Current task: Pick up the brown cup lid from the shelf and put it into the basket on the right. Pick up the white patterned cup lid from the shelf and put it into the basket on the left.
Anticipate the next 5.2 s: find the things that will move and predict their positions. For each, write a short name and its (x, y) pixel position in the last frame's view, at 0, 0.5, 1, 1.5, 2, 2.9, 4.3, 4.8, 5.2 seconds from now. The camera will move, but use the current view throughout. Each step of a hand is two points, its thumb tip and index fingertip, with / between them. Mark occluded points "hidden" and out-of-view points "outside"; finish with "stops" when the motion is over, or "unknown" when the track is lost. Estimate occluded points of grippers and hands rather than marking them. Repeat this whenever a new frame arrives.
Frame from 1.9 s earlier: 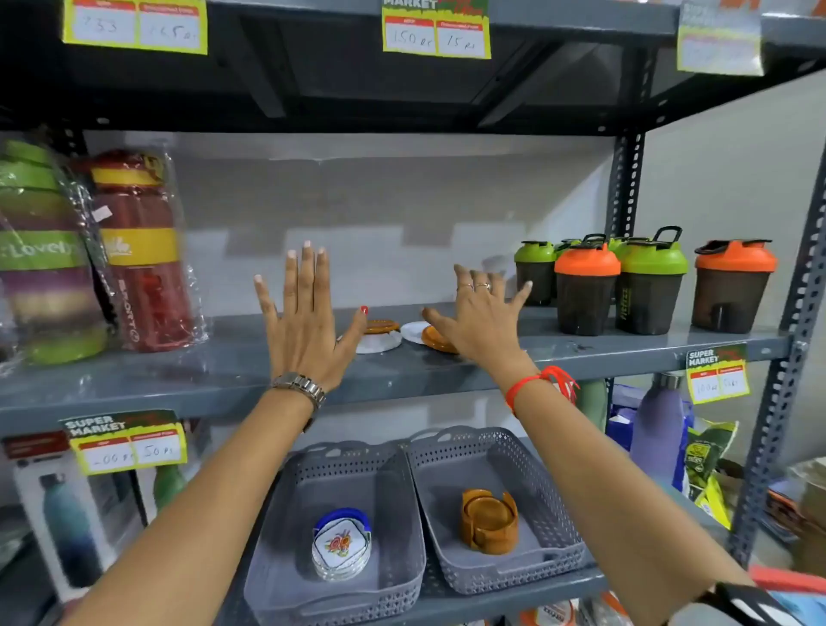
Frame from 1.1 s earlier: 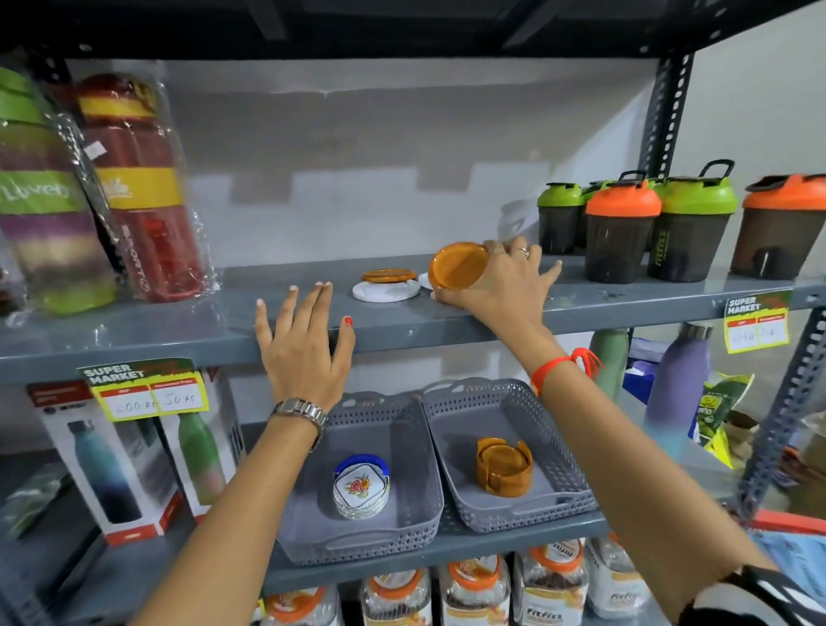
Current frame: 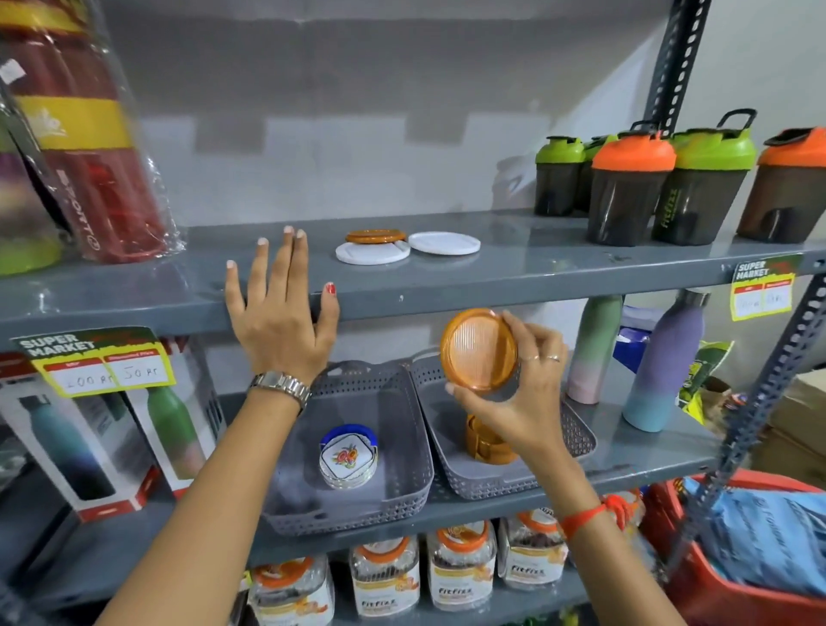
brown round lid: (479, 350) (490, 414) (482, 423) stops
white floral patterned lid: (444, 243) (444, 243) (444, 243) (444, 243) (444, 243) (437, 242) (432, 84) (405, 172) (376, 384)
right hand: (451, 385)/(501, 314) (479, 431)/(506, 402) (465, 432)/(502, 415) (472, 427)/(510, 415) (501, 393)/(506, 376) (414, 252)/(464, 240) (497, 106)/(403, 124) (467, 176)/(393, 184) (426, 389)/(402, 392)

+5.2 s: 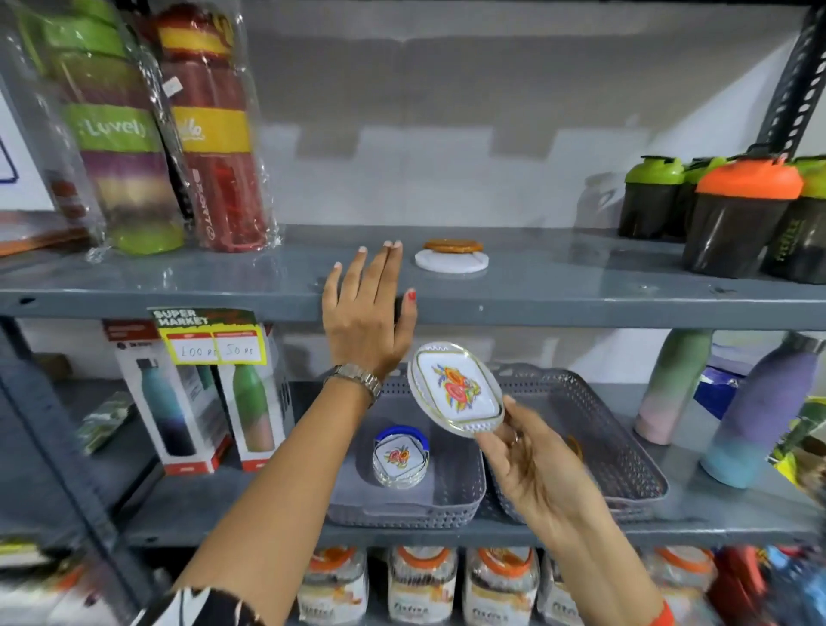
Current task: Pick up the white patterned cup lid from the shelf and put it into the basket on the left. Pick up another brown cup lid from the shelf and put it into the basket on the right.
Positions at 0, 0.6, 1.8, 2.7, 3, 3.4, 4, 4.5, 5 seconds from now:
white floral patterned lid: (454, 388) (397, 461) (399, 448) stops
brown round lid: (453, 245) (453, 245) (453, 245) (449, 203) (476, 149) (527, 112) (485, 397) (548, 438) (543, 441)
right hand: (497, 401)/(474, 401) (420, 468)/(405, 466) (487, 250)/(506, 245) (428, 211)/(474, 198) (433, 177)/(520, 118) (466, 161)/(600, 72) (462, 424)/(503, 361) (554, 449)/(569, 442) (544, 450)/(560, 449)

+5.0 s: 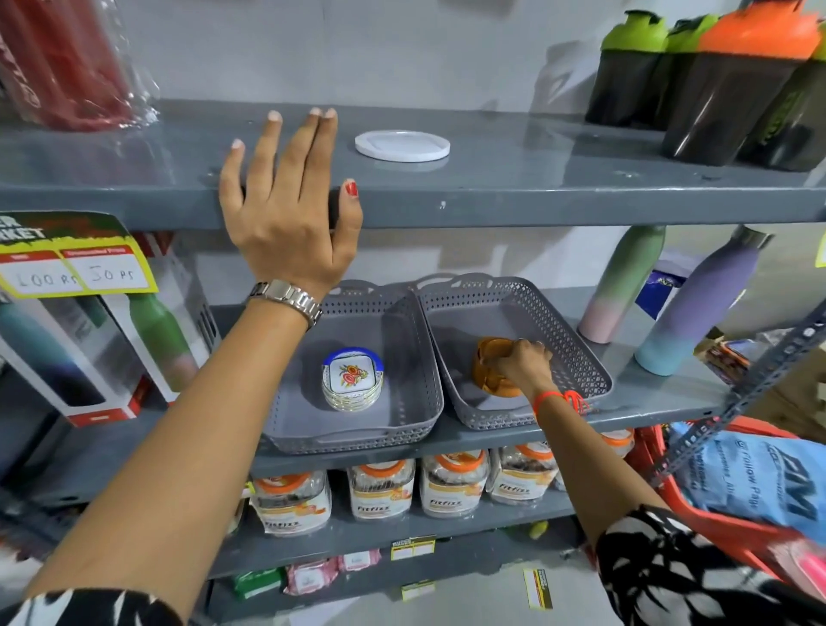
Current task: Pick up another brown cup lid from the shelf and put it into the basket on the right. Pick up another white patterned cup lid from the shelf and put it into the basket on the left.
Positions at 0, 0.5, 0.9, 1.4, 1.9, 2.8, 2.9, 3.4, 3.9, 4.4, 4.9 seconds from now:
white floral patterned lid: (401, 145) (401, 145) (397, 140) (416, 110) outside outside outside (399, 328) (354, 375) (347, 377) (356, 372)
right hand: (499, 361)/(514, 358) (538, 234)/(535, 228) (371, 143)/(446, 138) (389, 126)/(443, 104) outside outside outside (441, 315)/(378, 332) (375, 362)/(371, 377) (363, 385)/(362, 386) (377, 393)/(379, 388)

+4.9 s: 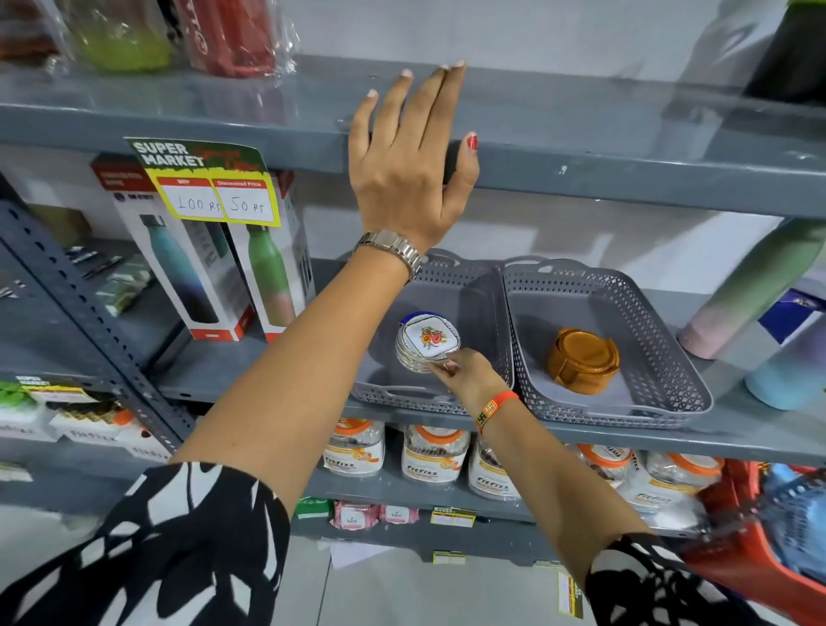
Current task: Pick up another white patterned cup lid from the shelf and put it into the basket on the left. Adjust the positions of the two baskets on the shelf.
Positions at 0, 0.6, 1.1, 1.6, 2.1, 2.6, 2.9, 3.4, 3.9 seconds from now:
left hand: (459, 127)/(445, 67) (462, 122)/(442, 66) (461, 122)/(443, 68) (432, 198)/(388, 130) (378, 316)/(420, 332) (384, 307)/(425, 331) (382, 308)/(418, 332) (556, 297)/(550, 320) (561, 310)/(569, 354)
right hand: (447, 361)/(449, 358) (432, 363)/(435, 356) (436, 359)/(431, 349) (444, 340)/(460, 345) (465, 291)/(448, 323) (453, 289)/(427, 318) (455, 282)/(447, 304) (641, 318)/(615, 332) (638, 331)/(612, 353)

